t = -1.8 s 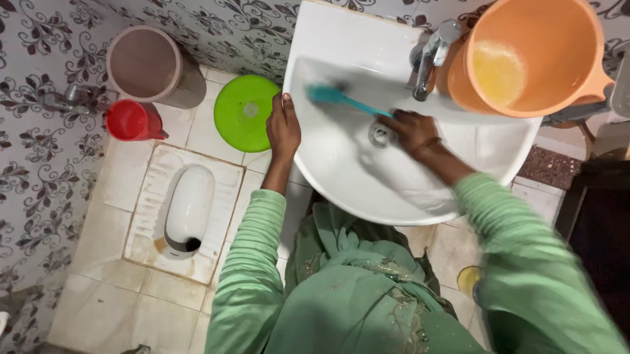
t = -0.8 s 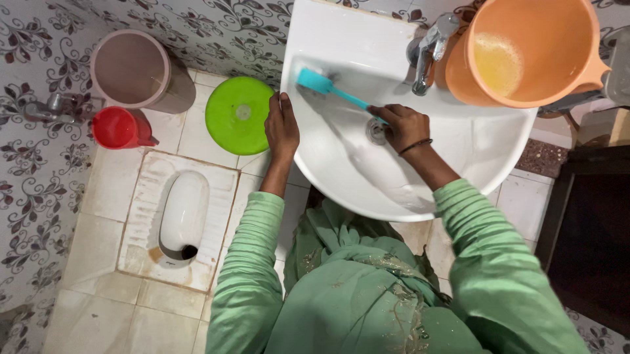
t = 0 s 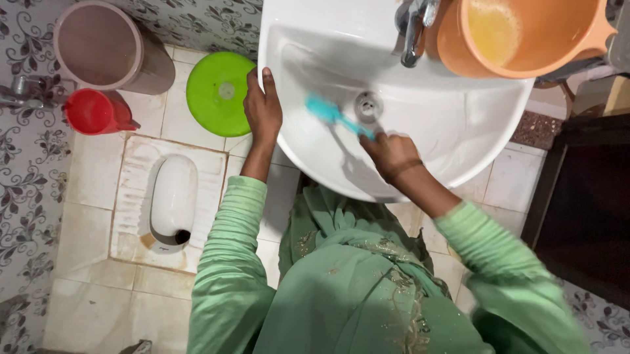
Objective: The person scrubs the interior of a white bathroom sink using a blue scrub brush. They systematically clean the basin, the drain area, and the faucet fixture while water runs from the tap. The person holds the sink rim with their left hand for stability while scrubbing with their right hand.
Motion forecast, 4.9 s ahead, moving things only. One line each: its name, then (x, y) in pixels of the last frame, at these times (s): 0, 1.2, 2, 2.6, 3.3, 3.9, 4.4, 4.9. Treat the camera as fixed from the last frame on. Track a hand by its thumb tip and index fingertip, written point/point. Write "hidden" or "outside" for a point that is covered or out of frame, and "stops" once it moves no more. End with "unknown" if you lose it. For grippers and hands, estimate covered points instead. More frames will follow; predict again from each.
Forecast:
blue scrub brush: (341, 118) (351, 116) (359, 128) (343, 95) (348, 123) (377, 151) (394, 143) (402, 148)
left hand: (267, 72)/(259, 68) (273, 71)/(260, 59) (273, 74)/(259, 68) (273, 73)/(256, 65) (273, 70)/(255, 62) (275, 78)/(256, 68) stops
right hand: (380, 148)/(361, 135) (387, 136)/(375, 132) (371, 153)/(363, 135) (358, 135)/(356, 137) (372, 145)/(364, 142) (419, 169)/(402, 161) (417, 158)/(409, 157) (441, 163)/(418, 153)

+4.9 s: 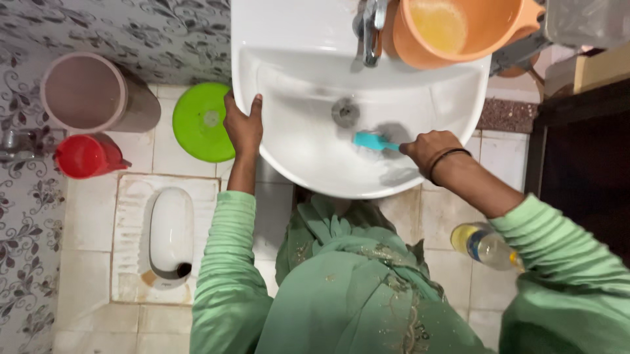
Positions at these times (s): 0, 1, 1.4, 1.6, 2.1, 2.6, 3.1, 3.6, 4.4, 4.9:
blue scrub brush: (385, 145) (347, 148) (326, 120) (334, 138) (328, 117) (338, 128) (336, 129) (344, 135) (325, 108) (316, 104)
left hand: (258, 95)/(236, 88) (277, 89)/(233, 61) (393, 185)/(366, 116) (398, 189)/(377, 113) (418, 203)/(407, 115) (241, 64)/(215, 62) (235, 59)/(228, 65) (233, 59)/(230, 65) (235, 60)/(229, 69) (238, 62)/(231, 69)
right hand: (424, 153)/(401, 147) (374, 164)/(364, 158) (343, 148)/(340, 148) (356, 158)/(351, 157) (350, 147)/(345, 142) (356, 145)/(353, 146) (363, 145)/(352, 140) (376, 152)/(362, 148) (351, 131)/(340, 124) (350, 141)/(335, 125)

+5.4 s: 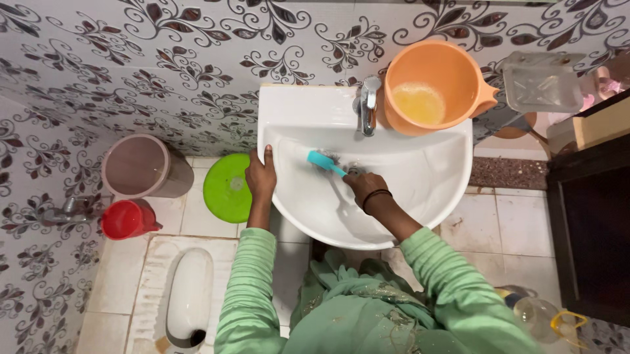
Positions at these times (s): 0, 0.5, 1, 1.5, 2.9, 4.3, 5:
blue scrub brush: (333, 167) (336, 167) (356, 189) (363, 211) (332, 178) (395, 167) (343, 161)
right hand: (361, 190)/(348, 183) (364, 191)/(353, 183) (386, 201)/(370, 195) (401, 222)/(378, 214) (361, 206)/(345, 198) (435, 176)/(413, 169) (373, 174)/(362, 162)

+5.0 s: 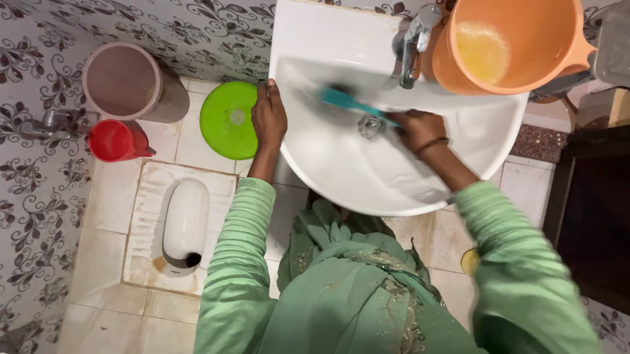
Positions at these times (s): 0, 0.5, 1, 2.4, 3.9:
blue scrub brush: (362, 107) (403, 119) (444, 125) (368, 96) (359, 92)
right hand: (394, 128)/(384, 112) (437, 138)/(426, 125) (474, 144)/(470, 134) (406, 120)/(396, 113) (400, 117)/(396, 109)

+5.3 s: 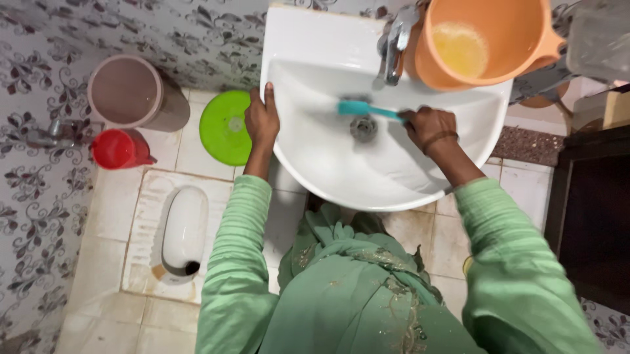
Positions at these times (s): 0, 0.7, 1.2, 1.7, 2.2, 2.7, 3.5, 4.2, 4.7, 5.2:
blue scrub brush: (377, 111) (353, 103) (404, 110) (416, 112) (402, 141) (551, 15) (600, 81) (437, 117) (406, 169) (460, 134)
left hand: (269, 85)/(264, 94) (262, 84)/(263, 92) (260, 84)/(260, 92) (261, 85)/(257, 91) (259, 80)/(256, 86) (260, 71)/(255, 79) (266, 80)/(261, 87) (262, 81)/(259, 89) (266, 78)/(261, 84) (266, 80)/(264, 89)
right hand: (400, 120)/(396, 112) (382, 121)/(382, 109) (437, 130)/(436, 119) (448, 130)/(451, 118) (440, 176)/(445, 150) (615, 46)/outside (623, 145)/outside (472, 131)/(460, 120) (447, 178)/(441, 164) (487, 158)/(486, 143)

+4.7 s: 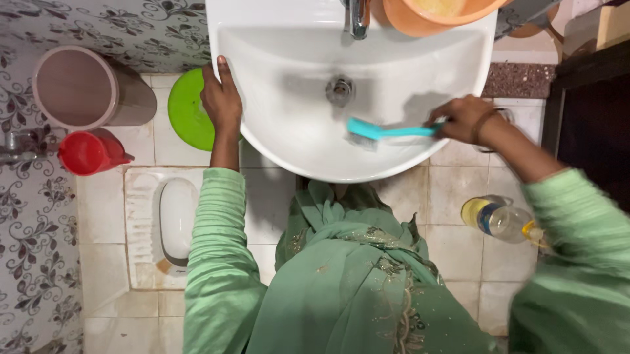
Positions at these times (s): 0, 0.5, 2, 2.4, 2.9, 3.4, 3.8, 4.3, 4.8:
blue scrub brush: (391, 132) (444, 84) (404, 65) (397, 66) (482, 43) (353, 76) (342, 87) (400, 102) (368, 111)
right hand: (435, 135)/(427, 121) (475, 106)/(473, 90) (440, 86)/(432, 74) (433, 71)/(425, 60) (531, 62)/(526, 45) (383, 89)/(383, 80) (367, 105)/(369, 96) (427, 124)/(423, 112) (396, 124)/(395, 115)

